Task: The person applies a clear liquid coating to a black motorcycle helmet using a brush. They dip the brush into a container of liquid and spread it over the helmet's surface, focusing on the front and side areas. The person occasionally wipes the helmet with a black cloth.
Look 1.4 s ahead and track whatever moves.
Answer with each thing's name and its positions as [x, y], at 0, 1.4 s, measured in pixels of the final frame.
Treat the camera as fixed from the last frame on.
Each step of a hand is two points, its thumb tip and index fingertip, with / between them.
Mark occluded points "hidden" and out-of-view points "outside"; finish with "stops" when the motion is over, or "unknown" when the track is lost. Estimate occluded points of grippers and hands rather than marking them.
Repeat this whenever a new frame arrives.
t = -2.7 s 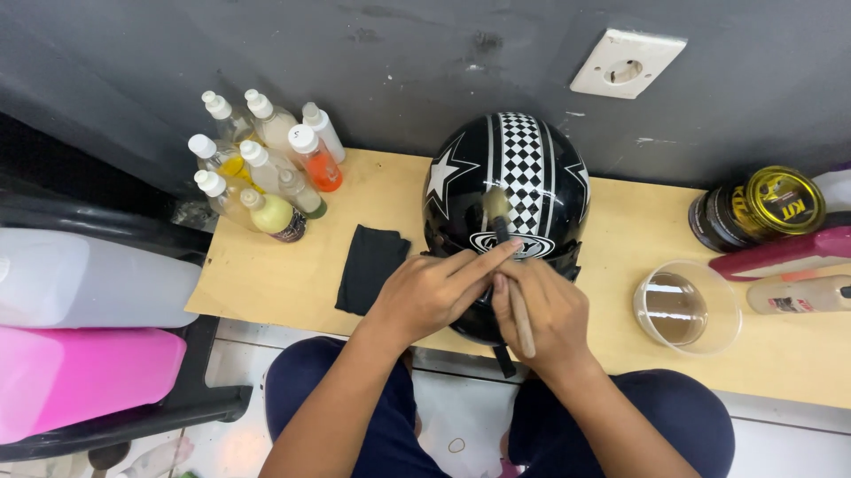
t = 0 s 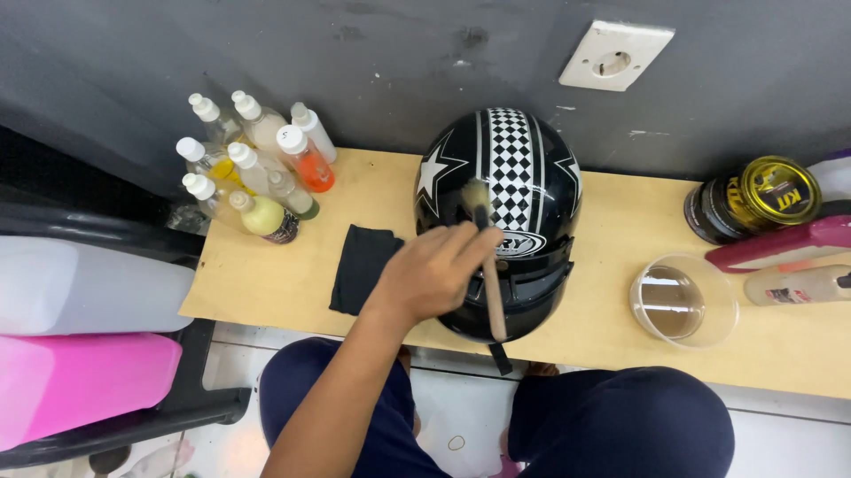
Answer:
round wooden-handled brush: [488, 259] [519, 248]
left hand: [480, 252]/[502, 234] [494, 252]/[510, 207]

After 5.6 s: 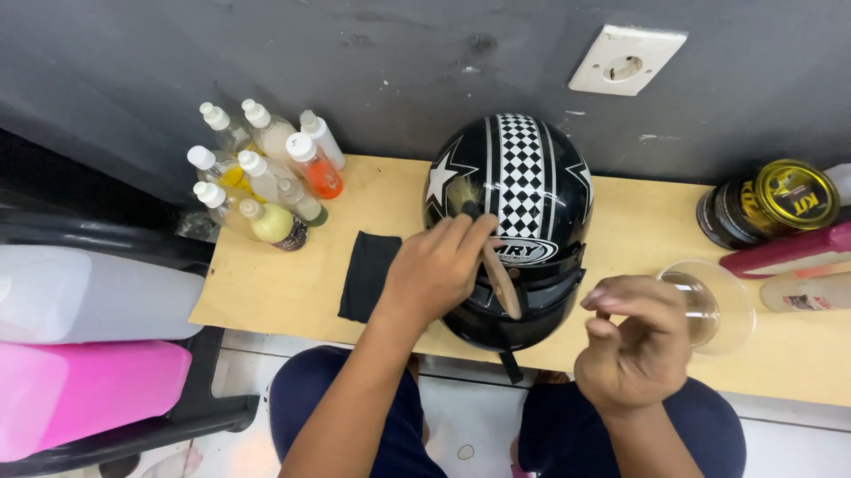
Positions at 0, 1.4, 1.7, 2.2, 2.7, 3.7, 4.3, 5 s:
round wooden-handled brush: [488, 252] [550, 242] [591, 248] [571, 252] [541, 295] [562, 305] [598, 274] [569, 302]
left hand: [492, 235]/[488, 222] [474, 238]/[474, 226] [472, 239]/[474, 232] [478, 241]/[477, 237] [473, 240]/[470, 240] [461, 233]/[448, 245] stops
right hand: [603, 324]/[618, 311] [549, 265]/[540, 265] [598, 265]/[571, 276] [570, 274]/[558, 280] [550, 299]/[543, 313] [565, 309]/[558, 324] [618, 281]/[587, 307] [577, 306]/[565, 325]

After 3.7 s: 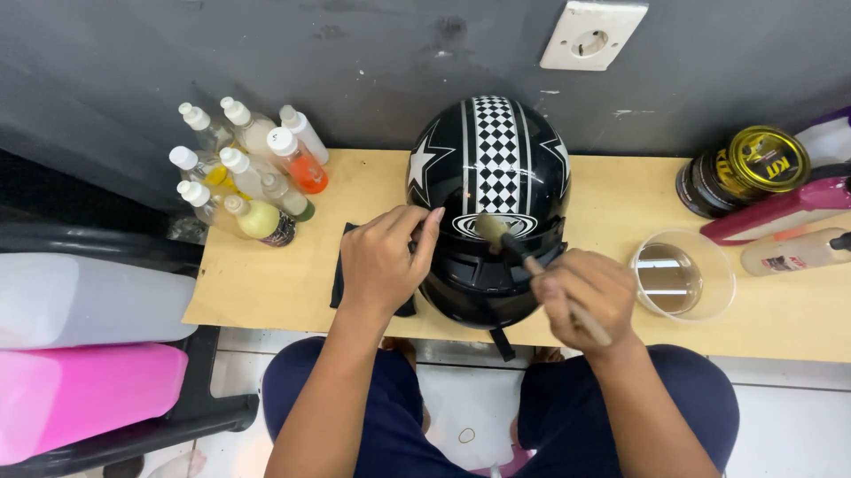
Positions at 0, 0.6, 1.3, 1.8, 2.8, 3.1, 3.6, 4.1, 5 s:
round wooden-handled brush: [541, 276] [574, 244] [548, 274] [571, 249] [563, 227] [597, 245] [603, 227] [582, 225] [573, 233]
right hand: [543, 279]/[539, 296] [592, 249]/[565, 278] [555, 276]/[546, 297] [575, 254]/[556, 277] [566, 239]/[548, 256] [615, 239]/[582, 270] [621, 230]/[587, 258] [588, 231]/[570, 251] [581, 247]/[559, 265]

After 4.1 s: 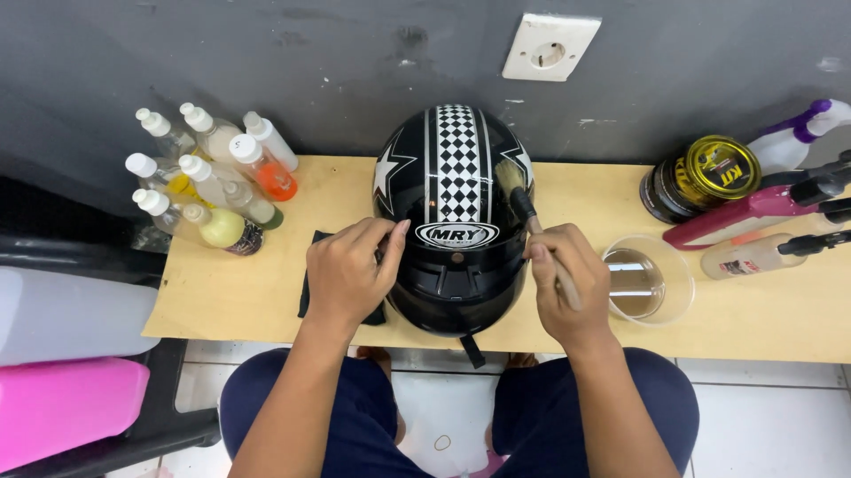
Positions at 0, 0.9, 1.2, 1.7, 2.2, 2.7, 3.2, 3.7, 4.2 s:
round wooden-handled brush: [539, 234] [530, 242] [535, 277] [545, 260] [528, 274] [510, 280] [504, 291] [529, 289] [546, 265]
right hand: [543, 240]/[528, 259] [536, 256]/[518, 274] [547, 278]/[525, 306] [552, 268]/[529, 290] [536, 290]/[519, 304] [520, 290]/[506, 307] [510, 301]/[502, 312] [539, 293]/[524, 315] [554, 273]/[531, 293]

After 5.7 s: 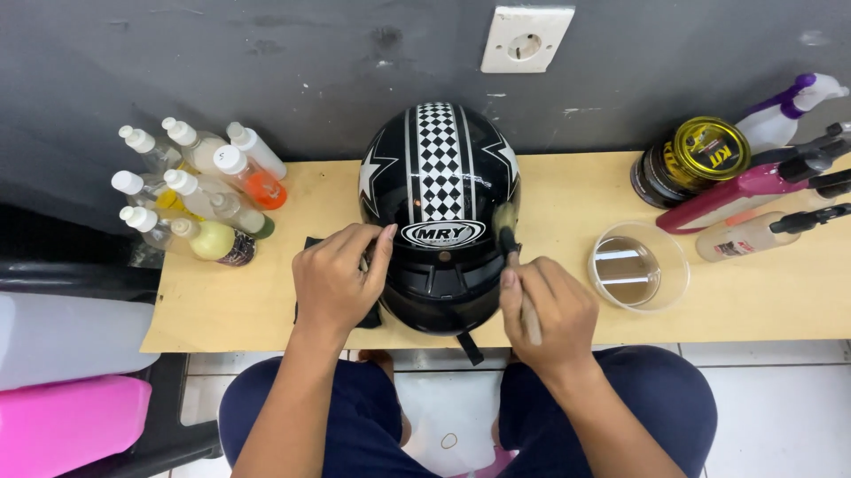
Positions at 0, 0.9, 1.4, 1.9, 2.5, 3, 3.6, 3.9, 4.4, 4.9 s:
round wooden-handled brush: [517, 272] [512, 290] [477, 286] [447, 252] [418, 239] [386, 236] [361, 206] [365, 235] [369, 224] [377, 219]
left hand: [390, 225]/[385, 243] [392, 224]/[389, 243] [383, 223]/[380, 240] [373, 220]/[370, 236] [340, 230]/[340, 249] [345, 257]/[337, 262] [342, 264]/[341, 268] [341, 267]/[339, 280] [335, 273]/[342, 291] [338, 283]/[346, 298]
right hand: [509, 274]/[506, 284] [505, 297]/[498, 304] [479, 297]/[472, 303] [446, 258]/[442, 271] [406, 243]/[415, 247] [374, 243]/[385, 244] [348, 216]/[362, 219] [352, 246]/[367, 242] [353, 241]/[370, 243] [364, 227]/[376, 231]

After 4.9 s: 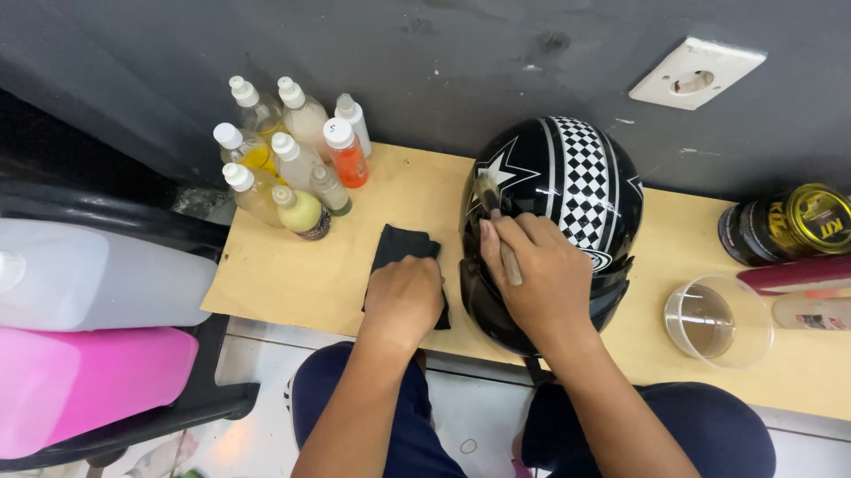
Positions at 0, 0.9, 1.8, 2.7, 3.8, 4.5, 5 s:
round wooden-handled brush: [499, 226] [481, 216] [566, 282] [651, 281] [683, 243] [689, 278] [696, 277]
left hand: [422, 277]/[424, 293] [421, 280]/[424, 282] [422, 280]/[423, 278] [441, 272]/[428, 268] [430, 275]/[411, 283] [441, 280]/[420, 283] [443, 280]/[421, 279]
right hand: [486, 232]/[491, 237] [471, 205]/[480, 223] [565, 277]/[544, 300] [649, 284]/[622, 297] [706, 248]/[667, 264] [706, 264]/[683, 292] [712, 266]/[687, 292]

